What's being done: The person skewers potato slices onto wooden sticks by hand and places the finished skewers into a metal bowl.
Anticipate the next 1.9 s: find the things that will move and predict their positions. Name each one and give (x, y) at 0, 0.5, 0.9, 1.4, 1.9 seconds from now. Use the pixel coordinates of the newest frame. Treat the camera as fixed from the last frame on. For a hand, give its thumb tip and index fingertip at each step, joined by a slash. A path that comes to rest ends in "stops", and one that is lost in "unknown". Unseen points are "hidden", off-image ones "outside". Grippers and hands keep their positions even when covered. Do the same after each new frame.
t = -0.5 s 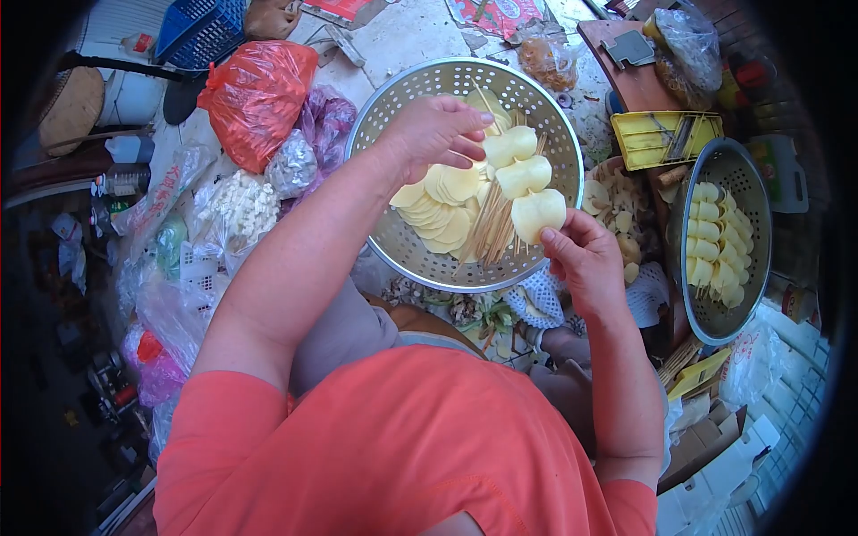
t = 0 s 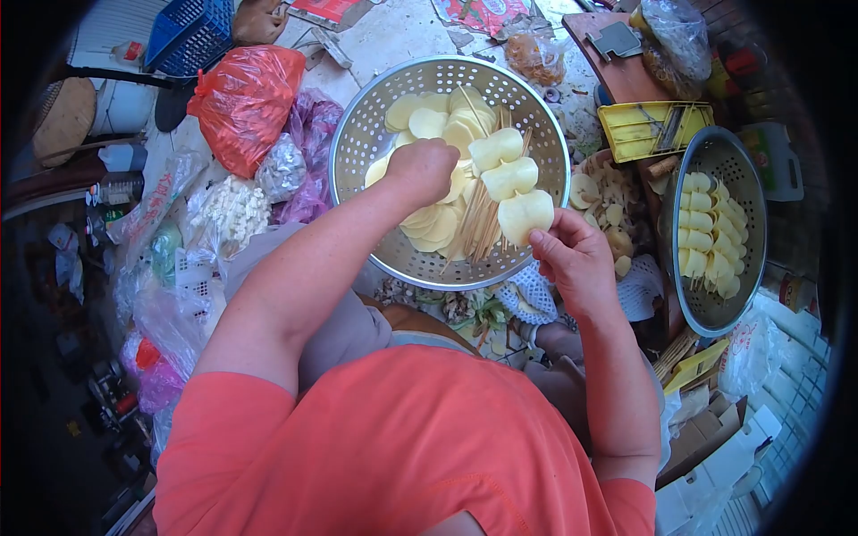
wooden skewer with potato slices: (509, 178) (502, 188) (495, 192) (493, 192) (495, 183)
round potato slice: hidden hidden (417, 87) (430, 96) (466, 127)
left hand: (439, 171)/(444, 165) (441, 147)/(444, 139) (413, 75)/(412, 68) (423, 79)/(427, 78) (462, 109)/(459, 119)

